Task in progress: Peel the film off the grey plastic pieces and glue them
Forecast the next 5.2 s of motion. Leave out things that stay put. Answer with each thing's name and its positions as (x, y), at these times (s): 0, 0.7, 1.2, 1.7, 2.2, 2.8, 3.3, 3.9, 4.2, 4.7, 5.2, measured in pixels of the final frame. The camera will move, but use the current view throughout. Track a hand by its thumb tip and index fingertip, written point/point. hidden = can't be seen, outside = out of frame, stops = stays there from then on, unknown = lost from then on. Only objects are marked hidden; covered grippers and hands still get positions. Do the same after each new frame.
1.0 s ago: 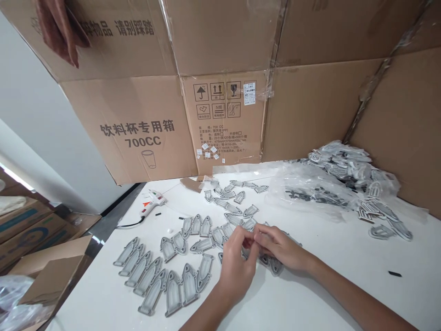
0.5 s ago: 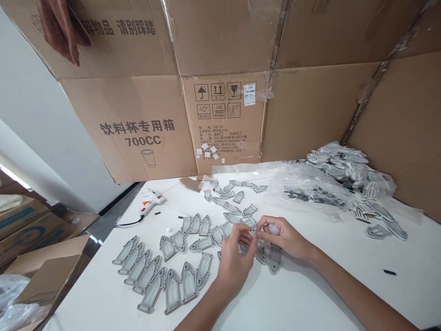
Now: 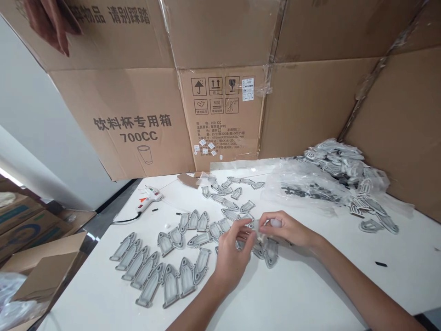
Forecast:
small white glue bottle: (274, 222) (298, 224) (297, 225) (296, 226) (294, 228) (287, 223) (277, 220) (273, 212) (271, 208) (268, 203) (278, 204)
grey pointed plastic piece: hidden (284, 233) (283, 234) (283, 235) (282, 236) (276, 230) (263, 228) stops
grey pointed plastic piece: (258, 185) (258, 185) (258, 185) (258, 185) (258, 185) (258, 185) (258, 185) (258, 185) (256, 188) (261, 207) (261, 206)
left hand: (254, 235)/(254, 226) (276, 271)/(277, 261) (276, 271)/(277, 261) (277, 271)/(277, 261) (276, 271)/(277, 261) (276, 270)/(277, 261) (282, 284)/(278, 253) (281, 289)/(275, 253) (281, 289)/(275, 253) (283, 288)/(275, 253) (284, 286)/(277, 252)
right hand: (260, 227)/(264, 233) (289, 236)/(298, 237) (288, 237)/(296, 240) (287, 238)/(296, 242) (288, 241)/(297, 239) (274, 231)/(285, 232) (262, 220)/(272, 231) (258, 198)/(256, 194) (258, 196)/(256, 191) (257, 201)/(265, 207) (275, 198)/(273, 199)

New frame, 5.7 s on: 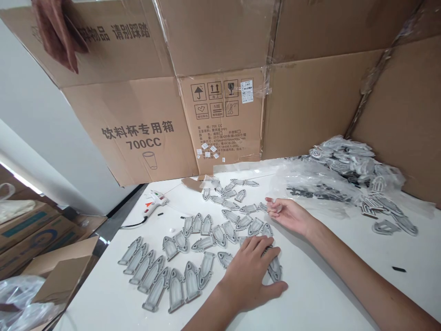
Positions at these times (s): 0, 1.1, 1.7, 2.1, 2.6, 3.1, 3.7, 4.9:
small white glue bottle: (278, 207) (275, 198) (277, 197) (276, 202) (285, 203) (284, 203) (283, 205) (289, 199)
grey pointed plastic piece: (265, 208) (269, 210) (269, 210) (272, 213) (277, 222) (275, 218) stops
left hand: (291, 291)/(282, 256) (291, 290)/(282, 255) (290, 290)/(283, 255) (291, 291)/(283, 255) (267, 224)/(266, 215) (273, 223)/(268, 218) (273, 224)/(268, 218) (272, 222)/(276, 213)
right hand: (272, 207)/(270, 199) (263, 203)/(268, 204) (266, 203)/(269, 203) (267, 213)/(271, 210) (273, 214)/(278, 210) (274, 213)/(277, 211) (272, 213)/(277, 213) (277, 204)/(289, 206)

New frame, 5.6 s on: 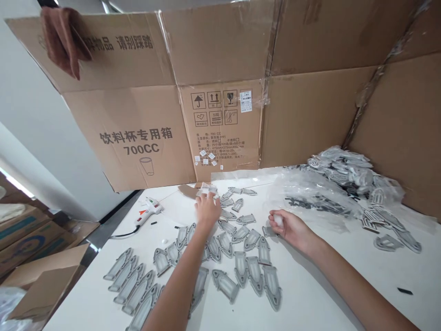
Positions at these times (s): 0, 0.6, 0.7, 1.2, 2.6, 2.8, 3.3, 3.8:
small white glue bottle: (278, 220) (277, 214) (275, 216) (267, 225) (273, 219) stops
grey pointed plastic piece: (206, 199) (209, 199) (246, 252) (258, 318) (252, 284) (253, 283) (254, 283) (257, 285)
left hand: (219, 198)/(217, 196) (219, 209)/(214, 204) (241, 252)/(241, 243) (256, 307)/(260, 311) (250, 286)/(254, 290) (252, 285)/(256, 289) (254, 287)/(257, 293) (251, 293)/(260, 297)
right hand: (272, 211)/(273, 212) (263, 211)/(268, 222) (261, 213)/(267, 224) (254, 225)/(261, 231) (257, 215)/(267, 225) stops

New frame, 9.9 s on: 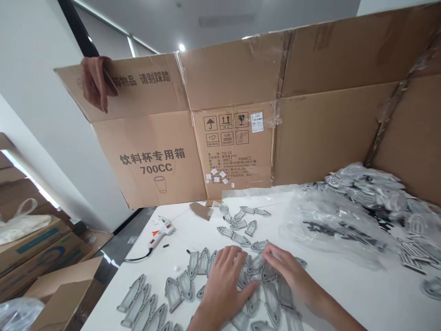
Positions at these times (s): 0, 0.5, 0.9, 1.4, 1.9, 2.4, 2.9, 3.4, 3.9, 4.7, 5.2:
small white glue bottle: (312, 254) (298, 240) (274, 233) (263, 218) (261, 222) (261, 222) (262, 221) (263, 219) (264, 221) (256, 226) (253, 227)
left hand: (254, 280)/(251, 262) (223, 237)/(227, 234) (262, 228)/(258, 225) (232, 227)/(227, 228) (226, 228)/(225, 228) (229, 230)/(227, 232) (228, 231)/(228, 231) (227, 231)/(230, 232) (230, 231)/(232, 237) (236, 225)/(235, 229) (249, 237)/(245, 231)
right hand: (266, 251)/(270, 267) (291, 229)/(292, 234) (261, 227)/(265, 235) (252, 215)/(257, 222) (250, 219)/(257, 226) (250, 219)/(257, 225) (251, 218)/(258, 225) (252, 216)/(259, 222) (251, 217)/(259, 224) (242, 226)/(253, 231) (239, 225)/(250, 232)

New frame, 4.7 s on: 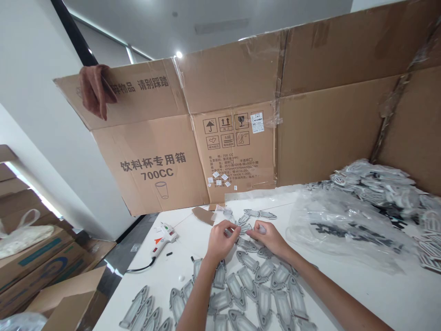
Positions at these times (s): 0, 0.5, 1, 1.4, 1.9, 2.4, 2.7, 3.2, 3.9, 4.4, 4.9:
small white glue bottle: (262, 229) (258, 230) (266, 220) (270, 221) (266, 226) (267, 222) (267, 219) (258, 225) (257, 224) (257, 231) (264, 221)
left hand: (241, 228)/(240, 233) (255, 240)/(251, 234) (250, 235)/(249, 230) (256, 244)/(260, 242) (256, 246)/(260, 243) (258, 248)/(262, 240) (258, 247)/(260, 237) (252, 228)/(248, 228) (236, 221)/(235, 220) (242, 228)/(242, 226) (247, 236)/(250, 238)
right hand: (247, 230)/(259, 234) (244, 229)/(255, 235) (254, 222)/(260, 228) (259, 225)/(264, 230) (258, 231)/(262, 232) unknown

